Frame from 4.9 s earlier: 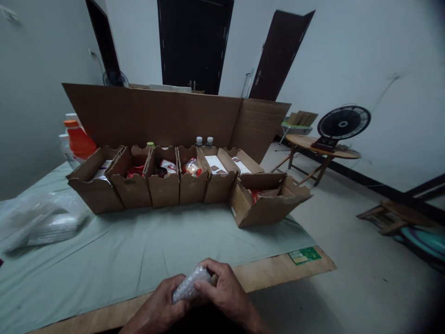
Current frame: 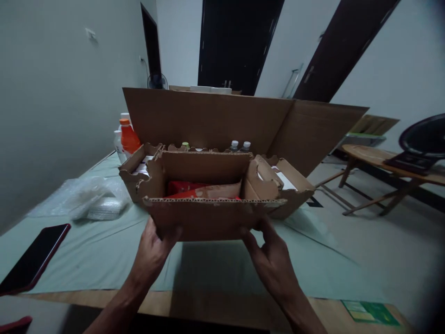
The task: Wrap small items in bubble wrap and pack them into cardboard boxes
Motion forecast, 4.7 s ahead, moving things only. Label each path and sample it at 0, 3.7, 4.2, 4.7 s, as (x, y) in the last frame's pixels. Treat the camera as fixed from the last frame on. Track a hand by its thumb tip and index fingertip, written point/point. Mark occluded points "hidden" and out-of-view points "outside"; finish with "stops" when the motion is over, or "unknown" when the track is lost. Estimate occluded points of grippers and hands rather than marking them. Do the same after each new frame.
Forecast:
bubble wrap roll: hidden (341, 295) (339, 259) (353, 259)
cardboard box with red snack packets: (209, 199) (345, 280) (336, 246) (349, 244)
left hand: (185, 222)/(175, 204) outside/(285, 278) (291, 332)/(286, 295) (292, 205)/(297, 188)

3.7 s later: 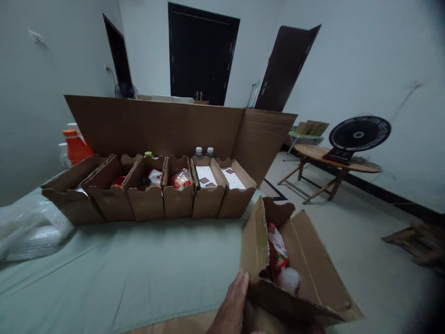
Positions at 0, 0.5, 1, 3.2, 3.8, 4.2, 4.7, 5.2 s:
bubble wrap roll: (287, 280) (288, 244) (289, 243) hidden hidden hidden hidden hidden
cardboard box with red snack packets: (289, 264) (285, 233) (286, 230) (264, 192) (250, 187) stops
cardboard box with white carton: (235, 189) (235, 189) (235, 189) (235, 189) (235, 189) (233, 191) (245, 225) (269, 292)
left hand: outside/(245, 275) (251, 332)/(250, 291) (243, 202)/(245, 185) (156, 278)/(161, 262) (156, 277)/(162, 265) (153, 276)/(161, 266) (161, 278)/(166, 259) (216, 283)/(212, 244)

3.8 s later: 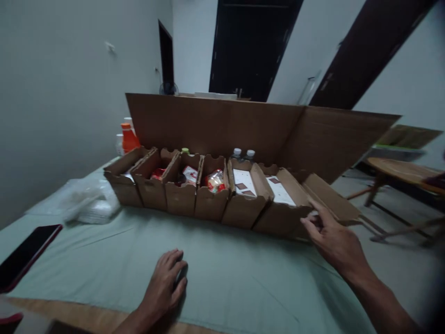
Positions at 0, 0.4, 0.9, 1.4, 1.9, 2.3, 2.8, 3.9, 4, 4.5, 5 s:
cardboard box with white carton: (284, 204) (282, 208) (300, 257) outside (186, 264) (195, 260) (238, 233) (241, 229) stops
left hand: (180, 277)/(187, 266) (177, 275)/(186, 268) (185, 280)/(191, 262) (248, 314)/(246, 265) (139, 299)/(140, 265) (155, 285)/(157, 253) (195, 260)/(198, 233) (115, 259)/(122, 252) (112, 251)/(117, 244) (113, 188)/(113, 186) (99, 204)/(100, 198)
right hand: (305, 221)/(307, 206) (297, 220)/(293, 219) unknown

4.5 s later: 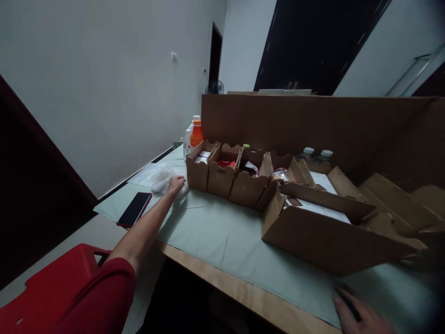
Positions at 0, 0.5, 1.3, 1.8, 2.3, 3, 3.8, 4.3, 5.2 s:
bubble wrap strip: hidden hidden (170, 187) (177, 201) (220, 244) (237, 250) (261, 266) stops
left hand: (188, 176)/(185, 174) (182, 186)/(180, 182) (174, 193)/(178, 191) (185, 182)/(189, 182) (284, 289)/(290, 280) (214, 263)/(221, 253) (247, 281)/(252, 253) (207, 240)/(210, 228) (201, 246)/(210, 249)

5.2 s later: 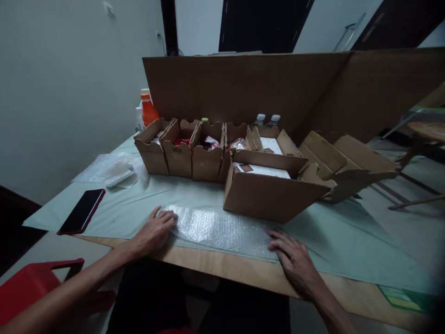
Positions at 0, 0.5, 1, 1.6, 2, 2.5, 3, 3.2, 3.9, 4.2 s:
bubble wrap strip: (219, 231) (215, 230) (222, 232) (200, 235) (188, 233) (186, 242) (192, 220) stops
left hand: (164, 228)/(173, 228) (207, 233)/(211, 215) (185, 228)/(191, 214) (167, 230)/(176, 216) (177, 244)/(183, 232) (175, 263)/(183, 252) (177, 246)/(173, 253) (177, 240)/(171, 253) (176, 249)/(183, 232) (178, 236)/(187, 227)
right hand: (279, 248)/(272, 251) (216, 234)/(208, 223) (267, 235)/(263, 230) (251, 237)/(240, 232) (203, 178)/(196, 166) (216, 294)/(195, 265) (200, 238)/(199, 223) (200, 240)/(201, 222) (200, 248)/(189, 244) (201, 235)/(197, 228)

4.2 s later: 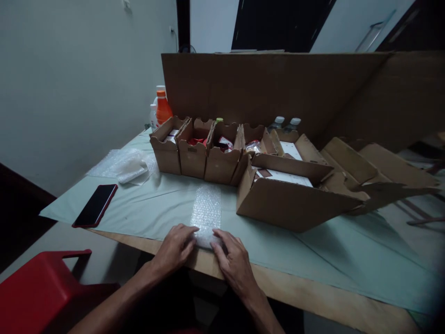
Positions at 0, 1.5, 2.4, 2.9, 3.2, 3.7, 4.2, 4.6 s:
bubble wrap strip: (206, 221) (208, 233) (204, 224) (210, 238) (222, 269) (231, 268) (365, 196) (335, 186)
left hand: (191, 239)/(200, 231) (196, 241)/(203, 232) (196, 228)/(197, 216) (213, 239)/(214, 231) (227, 272)/(228, 267) (229, 278)/(231, 272) (213, 221)/(215, 222) (215, 225)/(217, 224)
right hand: (216, 241)/(211, 233) (218, 250)/(212, 240) (216, 236)/(211, 225) (216, 245)/(213, 237) (222, 266)/(218, 236) (241, 271)/(236, 249) (392, 199)/(388, 191) (344, 188)/(344, 189)

